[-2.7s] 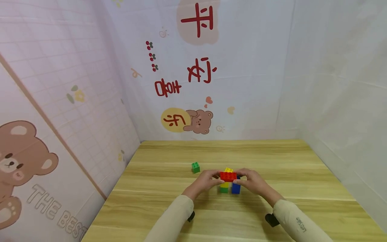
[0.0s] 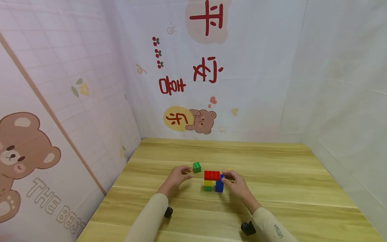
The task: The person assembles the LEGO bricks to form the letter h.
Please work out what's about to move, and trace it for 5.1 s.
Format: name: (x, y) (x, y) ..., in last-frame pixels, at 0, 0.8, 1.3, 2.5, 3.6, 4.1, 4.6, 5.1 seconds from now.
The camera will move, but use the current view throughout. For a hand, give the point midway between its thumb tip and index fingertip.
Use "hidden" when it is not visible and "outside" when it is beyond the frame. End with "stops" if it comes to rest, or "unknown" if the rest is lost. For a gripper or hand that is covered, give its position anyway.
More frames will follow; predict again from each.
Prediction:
green square brick: (197, 167) (198, 167) (198, 167) (192, 165) (201, 162) (206, 165) (207, 170) (208, 172)
left hand: (192, 173) (196, 167) (197, 169) (192, 166) (199, 162) (206, 166) (207, 170) (208, 172)

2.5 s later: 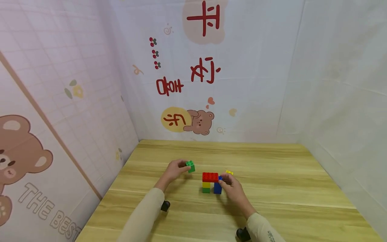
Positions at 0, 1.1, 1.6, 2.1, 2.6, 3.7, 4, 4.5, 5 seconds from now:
green square brick: (190, 166) (199, 163) (204, 165) (206, 170) stops
left hand: (190, 167) (198, 163) (204, 166) (206, 170) (206, 172) (207, 173) stops

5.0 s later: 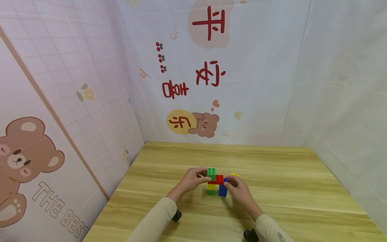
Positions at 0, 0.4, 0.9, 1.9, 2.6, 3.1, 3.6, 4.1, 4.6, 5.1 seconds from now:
yellow square brick: (235, 175) (235, 175) (235, 175) (237, 177) (232, 166) (221, 160) (215, 162) (211, 166) stops
right hand: (225, 182) (235, 175) (240, 177) (240, 178) (234, 166) (222, 160) (216, 162) (213, 165) stops

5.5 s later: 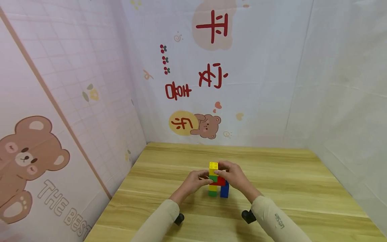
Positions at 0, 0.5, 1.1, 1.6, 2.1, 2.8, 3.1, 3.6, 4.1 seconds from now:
green square brick: (214, 179) (214, 179) (214, 179) (214, 179) (214, 179) (215, 174) stops
yellow square brick: (213, 169) (214, 168) (213, 168) (213, 168) (214, 169) (215, 164) stops
right hand: (214, 170) (215, 170) (226, 178) (226, 185) (227, 185) (229, 183) (229, 183) (229, 185) (228, 189)

